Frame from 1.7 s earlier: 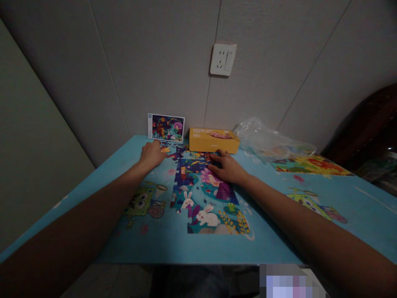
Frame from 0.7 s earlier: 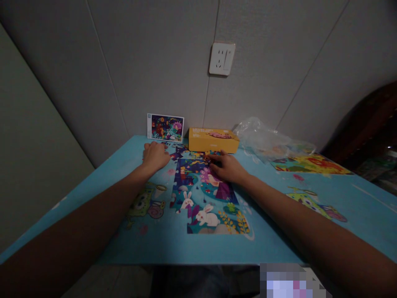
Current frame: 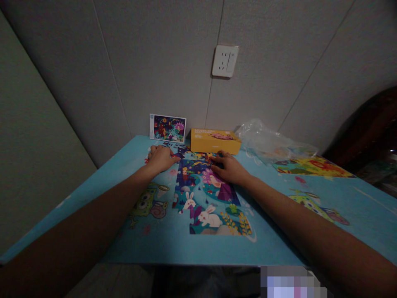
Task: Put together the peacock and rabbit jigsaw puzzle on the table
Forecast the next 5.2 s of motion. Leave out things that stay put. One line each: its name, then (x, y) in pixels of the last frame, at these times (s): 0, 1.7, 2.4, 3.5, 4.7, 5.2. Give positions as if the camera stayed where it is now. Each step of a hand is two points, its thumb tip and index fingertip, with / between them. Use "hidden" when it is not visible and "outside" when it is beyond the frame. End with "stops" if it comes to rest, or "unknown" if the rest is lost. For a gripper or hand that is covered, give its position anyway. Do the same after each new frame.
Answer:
dark purple puzzle piece: (177, 156) (157, 156) stops
left hand: (179, 159)/(173, 155) (157, 145)/(157, 148) (174, 144)/(170, 147) (181, 153)/(182, 150) (174, 156)/(185, 146) (156, 146)/(159, 139)

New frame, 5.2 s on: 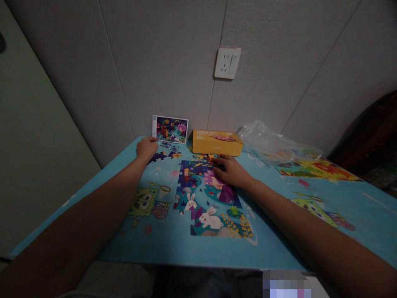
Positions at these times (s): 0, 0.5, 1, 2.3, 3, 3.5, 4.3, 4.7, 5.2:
left hand: (158, 146)/(161, 140) (180, 155)/(179, 149) (178, 151)/(173, 145) (201, 167)/(210, 150) (188, 143)/(183, 145) (178, 153)/(171, 152) (194, 159)/(204, 149) (197, 165)/(209, 153) (180, 147)/(186, 143)
right hand: (214, 168)/(212, 160) (214, 168)/(211, 160) (215, 167)/(213, 160) (211, 164)/(214, 157) (216, 163)/(218, 157) (217, 164)/(219, 161) (219, 164)/(219, 154) (215, 161)/(213, 150) (216, 166)/(222, 152)

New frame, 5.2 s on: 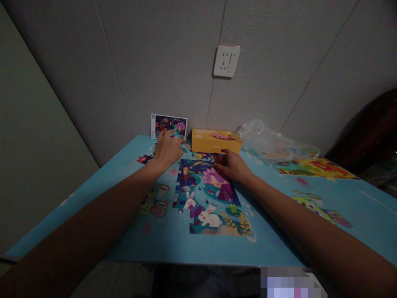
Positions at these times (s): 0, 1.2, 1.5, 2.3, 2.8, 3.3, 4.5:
left hand: (179, 146)/(185, 142) (189, 163)/(211, 158) (182, 148)/(190, 146) (187, 156)/(196, 151) (199, 166)/(200, 159) (199, 166)/(197, 160) (198, 163)/(194, 161)
right hand: (215, 165)/(221, 151) (217, 157)/(216, 144) (225, 158)/(226, 149) (217, 163)/(216, 158) (220, 162)/(217, 160) (220, 162)/(217, 159) (223, 163)/(220, 157)

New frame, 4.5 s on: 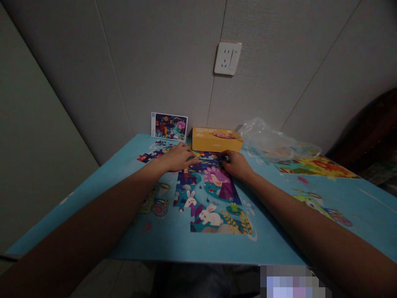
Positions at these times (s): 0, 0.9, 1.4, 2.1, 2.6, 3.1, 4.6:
left hand: (199, 162)/(195, 160) (202, 169)/(204, 161) (196, 157)/(197, 158) (207, 175)/(216, 153) (209, 171)/(214, 163) (203, 162)/(199, 166) (201, 181)/(208, 171)
right hand: (224, 162)/(221, 155) (230, 165)/(235, 163) (230, 163)/(237, 163) (227, 150)/(227, 150) (223, 153)/(221, 150) (231, 167)/(227, 157) (217, 165)/(213, 150)

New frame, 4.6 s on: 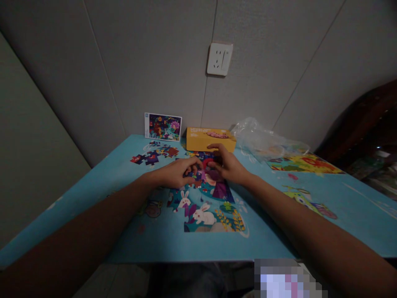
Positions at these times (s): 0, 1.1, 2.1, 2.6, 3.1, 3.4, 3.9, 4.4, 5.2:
red and teal puzzle piece: (207, 165) (198, 167) (198, 167) (198, 167) (198, 164) (199, 163) (190, 161) (193, 165) (193, 167)
navy patterned puzzle piece: hidden hidden hidden hidden hidden hidden (212, 157) (214, 157) (203, 159)
left hand: (195, 181)/(202, 170) (190, 173)/(204, 160) (192, 173)/(204, 160) (189, 169)/(202, 158) (189, 162)/(198, 152) (192, 162)/(198, 154) (188, 156)/(196, 152) (194, 164)/(197, 163) (191, 163)/(197, 163)
right hand: (210, 164)/(206, 150) (202, 171)/(202, 168) (202, 168)/(206, 168) (202, 169)/(203, 167) (205, 162)/(208, 163) (205, 161)/(208, 162) (211, 157)/(212, 160) (212, 162)/(211, 158) (205, 161)/(204, 155)

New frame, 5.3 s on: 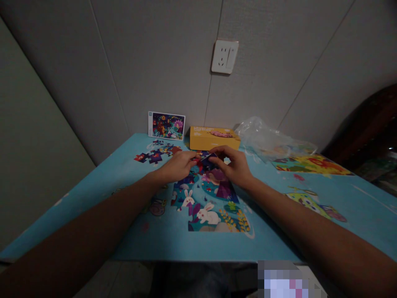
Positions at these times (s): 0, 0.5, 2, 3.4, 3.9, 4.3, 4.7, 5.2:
navy patterned puzzle piece: (209, 158) (208, 161) (227, 156) stops
blue multicolored puzzle piece: hidden hidden (167, 148) (170, 150) (171, 148) (171, 148) (173, 148) (172, 141)
left hand: (195, 162)/(201, 162) (200, 167)/(208, 164) (196, 166)/(202, 164) (174, 153)/(171, 151) (175, 153)/(171, 150) (173, 152)/(171, 149) (172, 151)/(172, 148) (166, 144)/(166, 141)
right hand: (210, 159)/(209, 155) (204, 166)/(203, 154) (231, 154)/(235, 158) (233, 151)/(229, 148) (232, 153)/(226, 149) stops

